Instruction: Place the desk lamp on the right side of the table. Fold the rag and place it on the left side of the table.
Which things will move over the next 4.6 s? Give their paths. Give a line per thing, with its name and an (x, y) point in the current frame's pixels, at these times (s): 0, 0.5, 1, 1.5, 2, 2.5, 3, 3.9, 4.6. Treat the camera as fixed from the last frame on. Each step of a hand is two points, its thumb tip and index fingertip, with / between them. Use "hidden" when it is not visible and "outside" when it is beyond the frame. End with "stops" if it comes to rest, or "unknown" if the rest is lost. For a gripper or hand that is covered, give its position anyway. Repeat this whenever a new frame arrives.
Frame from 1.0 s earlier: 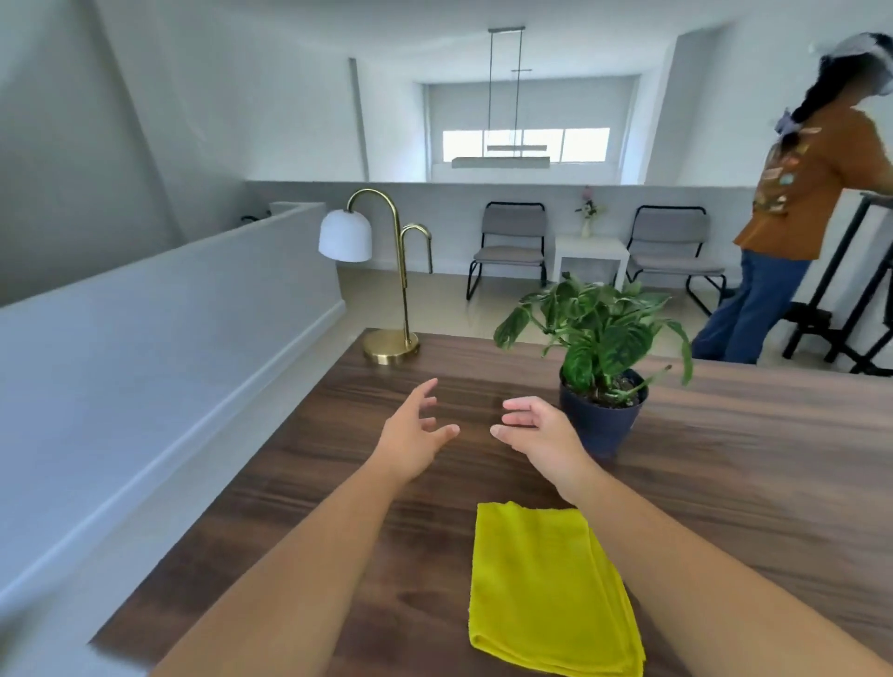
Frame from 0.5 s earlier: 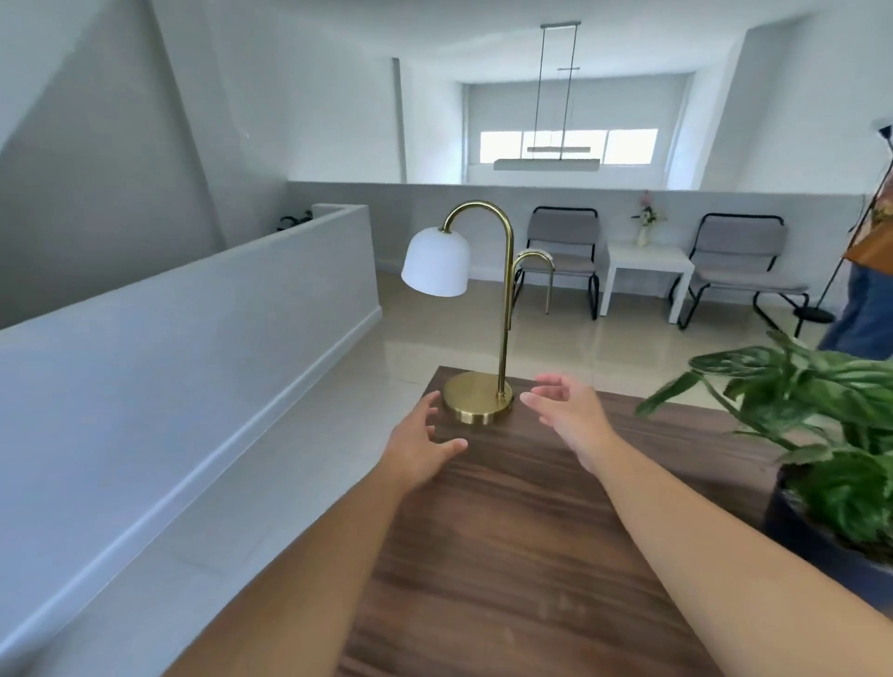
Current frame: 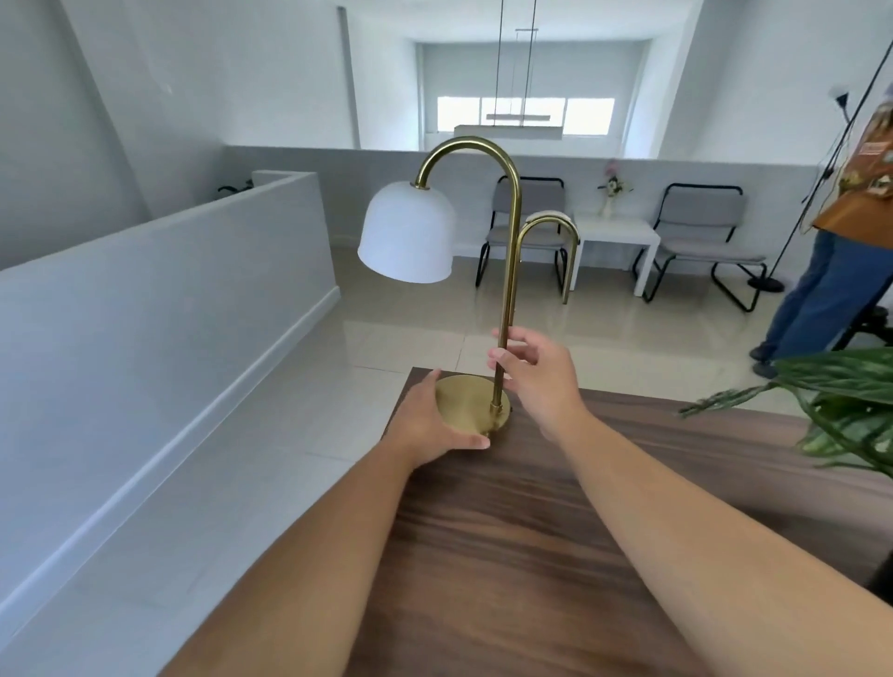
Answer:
brass desk lamp with white shade: (509, 286) (569, 282) (873, 398) (890, 463) outside outside outside stops
left hand: (494, 444)/(439, 369) (529, 465)/(460, 376) (764, 649)/(615, 487) outside/(646, 534) outside/(637, 528) outside/(645, 535) outside outside outside
right hand: (496, 352)/(495, 331) (550, 363)/(537, 353) (810, 504)/(805, 498) (835, 562)/(838, 555) (831, 539)/(811, 525) (833, 610)/(828, 505) outside outside outside

